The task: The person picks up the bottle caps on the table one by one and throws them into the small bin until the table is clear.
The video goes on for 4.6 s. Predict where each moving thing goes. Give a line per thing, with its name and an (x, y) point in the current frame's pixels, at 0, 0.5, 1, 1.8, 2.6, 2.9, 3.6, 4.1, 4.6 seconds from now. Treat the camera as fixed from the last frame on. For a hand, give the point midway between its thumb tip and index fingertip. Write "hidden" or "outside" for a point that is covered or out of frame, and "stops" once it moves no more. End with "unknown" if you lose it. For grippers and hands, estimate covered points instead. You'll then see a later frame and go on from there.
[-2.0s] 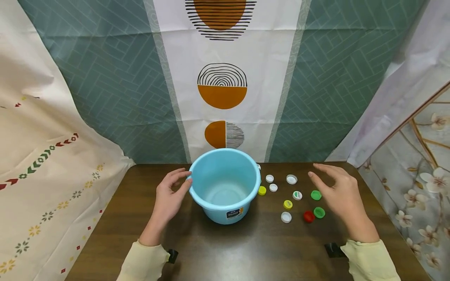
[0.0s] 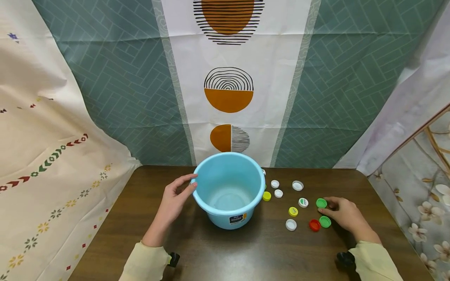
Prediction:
green bottle cap: (321, 203) (323, 203) (324, 192) (316, 175) (276, 162) (263, 164) (238, 165) (232, 169) (231, 172)
right hand: (320, 206) (322, 205) (323, 192) (314, 175) (273, 163) (259, 165) (232, 166) (226, 170) (224, 170)

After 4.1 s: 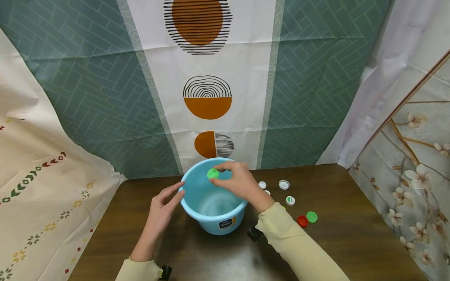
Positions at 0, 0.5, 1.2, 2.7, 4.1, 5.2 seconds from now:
right hand: (209, 175) (208, 175) (211, 173) (297, 176) (311, 214) (307, 217)

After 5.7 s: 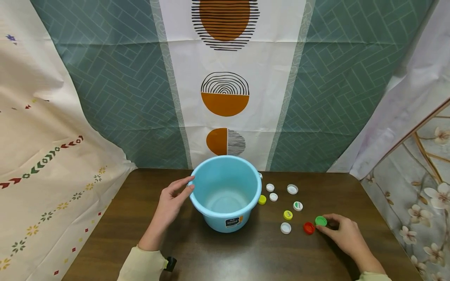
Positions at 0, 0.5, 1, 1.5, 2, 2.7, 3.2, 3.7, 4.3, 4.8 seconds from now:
green bottle cap: (321, 222) (321, 207) (315, 191) (304, 182) (290, 173) (265, 163) (244, 163) (228, 165) (223, 169) (222, 170)
right hand: (317, 222) (318, 207) (312, 193) (302, 182) (288, 173) (263, 164) (241, 163) (225, 167) (219, 172) (217, 172)

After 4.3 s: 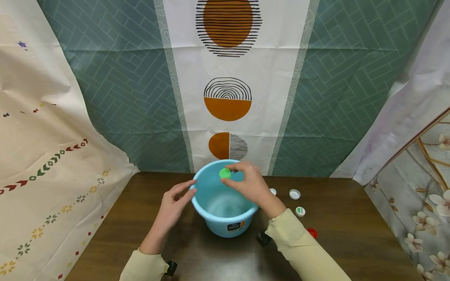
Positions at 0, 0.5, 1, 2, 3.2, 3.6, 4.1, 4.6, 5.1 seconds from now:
green bottle cap: (225, 173) (224, 174) (245, 212) stops
right hand: (221, 176) (220, 176) (222, 173) (258, 169) (313, 194) (320, 209) (316, 225) (311, 233) (310, 235)

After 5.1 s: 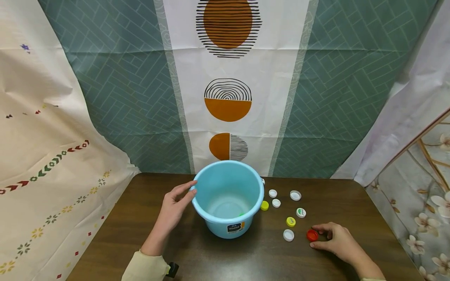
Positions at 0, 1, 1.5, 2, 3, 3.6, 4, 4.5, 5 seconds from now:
red bottle cap: (312, 235) (314, 223) (311, 209) (299, 199) (269, 174) (250, 168) (240, 168) (228, 170) (219, 172)
right hand: (310, 237) (311, 225) (308, 212) (296, 202) (267, 177) (248, 171) (237, 170) (225, 173) (215, 175)

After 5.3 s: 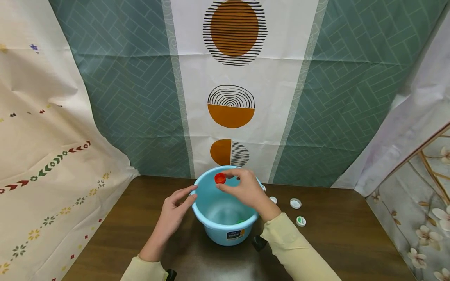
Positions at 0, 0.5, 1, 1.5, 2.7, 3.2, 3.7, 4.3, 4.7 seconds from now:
red bottle cap: (220, 179) (220, 181) (245, 217) stops
right hand: (216, 182) (217, 180) (217, 179) (218, 179) (274, 178) (293, 189) (303, 202) (303, 212) (301, 217)

